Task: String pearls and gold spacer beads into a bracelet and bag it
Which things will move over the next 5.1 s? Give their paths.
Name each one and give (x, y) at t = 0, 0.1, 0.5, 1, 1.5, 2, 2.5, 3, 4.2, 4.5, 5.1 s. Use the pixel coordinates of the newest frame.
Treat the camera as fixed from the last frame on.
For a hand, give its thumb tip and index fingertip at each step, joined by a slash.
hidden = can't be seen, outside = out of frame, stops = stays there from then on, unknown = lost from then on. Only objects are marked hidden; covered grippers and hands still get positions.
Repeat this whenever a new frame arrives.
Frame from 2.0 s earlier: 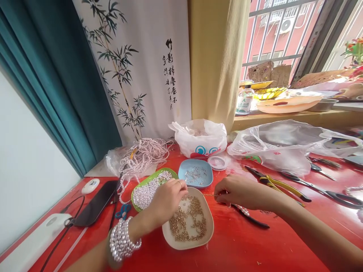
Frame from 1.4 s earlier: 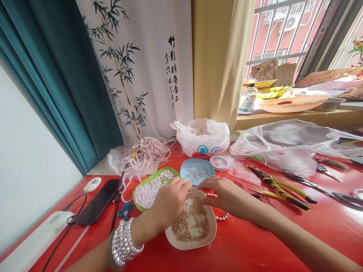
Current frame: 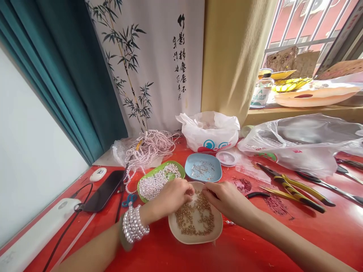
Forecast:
short pearl bracelet strand: (229, 222) (229, 223) (228, 223) hidden hidden hidden hidden hidden (230, 226) (232, 220) (213, 244)
left hand: (191, 197)/(194, 197) (190, 197)/(192, 200) (189, 195)/(192, 197) (198, 182)/(197, 180) (200, 184)/(198, 180) (201, 185)/(197, 181) (201, 185)/(199, 182) (200, 185)/(198, 182) (203, 186)/(203, 187) (207, 191)/(206, 192) (211, 200)/(213, 203)
right hand: (208, 190)/(211, 204) (208, 190)/(210, 203) (206, 187)/(208, 199) (208, 187)/(206, 194) (208, 189)/(206, 196) (211, 193)/(209, 201) (211, 191)/(212, 201) (211, 190)/(211, 199) (203, 182)/(199, 177) (202, 185)/(204, 190) (215, 170)/(221, 182)

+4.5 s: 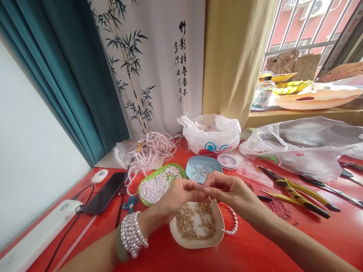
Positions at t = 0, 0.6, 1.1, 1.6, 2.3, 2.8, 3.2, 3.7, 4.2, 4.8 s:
short pearl bracelet strand: (234, 225) (214, 249) (212, 250) (209, 254) (199, 231) (200, 232) (200, 231) (202, 241) (202, 231) (193, 242)
left hand: (208, 194)/(207, 196) (212, 204)/(214, 207) (209, 203)/(207, 207) (208, 207)/(198, 205) (206, 206)/(200, 205) (206, 192)/(211, 197) (206, 198)/(202, 201) (201, 210)/(200, 208) (204, 214)/(213, 211) (213, 203)/(217, 207)
right hand: (203, 188)/(205, 194) (216, 174)/(222, 185) (217, 173)/(229, 189) (214, 178)/(229, 192) (217, 172)/(228, 186) (217, 167)/(229, 185) (216, 173)/(228, 183) (217, 171)/(226, 186) (232, 156)/(244, 169) (220, 167)/(217, 171)

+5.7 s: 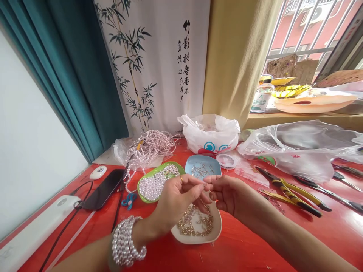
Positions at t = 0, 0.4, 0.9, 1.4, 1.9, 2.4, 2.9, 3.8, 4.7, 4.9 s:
short pearl bracelet strand: (197, 213) (196, 214) (197, 216) (192, 214) (187, 215) (188, 221) (190, 222) (188, 228) (187, 222) (187, 222)
left hand: (204, 185)/(205, 188) (201, 182)/(199, 186) (205, 183)/(201, 189) (203, 182)/(200, 190) (200, 180)/(198, 184) (201, 200)/(205, 200) (197, 202)/(206, 205) (200, 204)/(208, 208) (170, 176)/(171, 175) (170, 175)/(171, 176)
right hand: (210, 180)/(206, 178) (206, 182)/(203, 183) (210, 189)/(202, 184) (226, 171)/(227, 181) (223, 178)/(219, 184) (215, 168)/(213, 172) (207, 170)/(204, 164) (201, 170)/(198, 166) (209, 162)/(210, 169) (209, 165)/(207, 170)

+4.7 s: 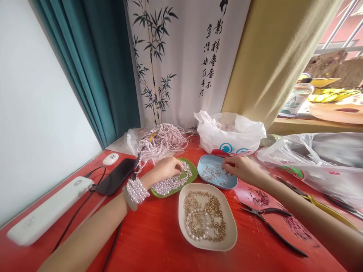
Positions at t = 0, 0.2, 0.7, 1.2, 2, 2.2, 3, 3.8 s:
short pearl bracelet strand: (197, 225) (197, 225) (197, 225) (197, 225) (197, 225) (197, 225) (197, 225) (203, 214)
left hand: (181, 173)/(183, 173) (182, 172)/(182, 174) (222, 191)/(219, 187) (224, 192)/(220, 188) (222, 189)/(217, 187) (222, 190)/(217, 188) (214, 198)/(213, 193) (212, 201)/(215, 197)
right hand: (226, 165)/(226, 173) (227, 168)/(223, 174) (227, 191)/(222, 192) (230, 191)/(225, 194) (225, 195)/(219, 194) (223, 194)/(219, 196) (223, 196)/(217, 199) (220, 208)/(217, 209)

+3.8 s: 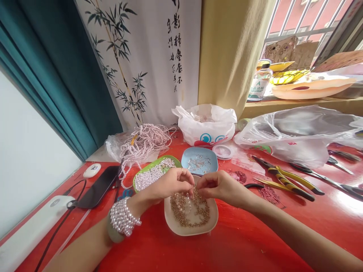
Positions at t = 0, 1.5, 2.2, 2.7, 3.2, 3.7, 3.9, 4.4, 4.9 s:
short pearl bracelet strand: (183, 202) (160, 200) (164, 200) (164, 202) (168, 203) (170, 207) (175, 208) (186, 210) (175, 213)
black-handled pliers: (251, 189) (251, 189) (251, 189) (251, 189) (251, 189) (251, 189) (251, 189) (251, 189) (250, 196)
left hand: (191, 189)/(194, 185) (194, 186)/(194, 189) (193, 179)/(192, 181) (193, 180)/(193, 182) (197, 178)/(198, 177) (202, 181)/(208, 177) (202, 181)/(207, 180) (204, 184)/(205, 183) (200, 177)/(200, 178)
right hand: (200, 193)/(198, 195) (196, 188)/(198, 191) (196, 190)/(200, 189) (196, 189)/(201, 189) (197, 183)/(199, 183) (200, 182)/(196, 171) (201, 181)/(193, 174) (202, 178)/(191, 173) (246, 205)/(241, 180)

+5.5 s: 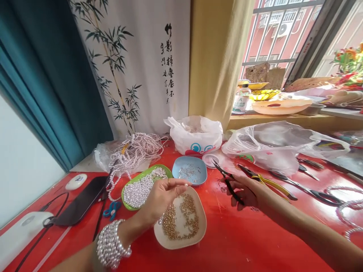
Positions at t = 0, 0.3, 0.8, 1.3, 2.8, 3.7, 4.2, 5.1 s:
black-handled pliers: (229, 182) (204, 187) (203, 191) (203, 191) (202, 196) (202, 195) (202, 191) (204, 193)
left hand: (188, 186)/(190, 184) (185, 182)/(188, 180) (183, 180)/(187, 179) (183, 180)/(187, 180) (184, 176)/(187, 175) (183, 178)/(186, 177) (185, 180)/(188, 181) (184, 180)/(187, 176)
right hand: (232, 175)/(225, 188) (206, 191)/(199, 195) (204, 196)/(202, 202) (199, 195)/(190, 193) (202, 191)/(193, 202) (203, 193)/(197, 205) (200, 197)/(204, 209) (201, 201)/(195, 205)

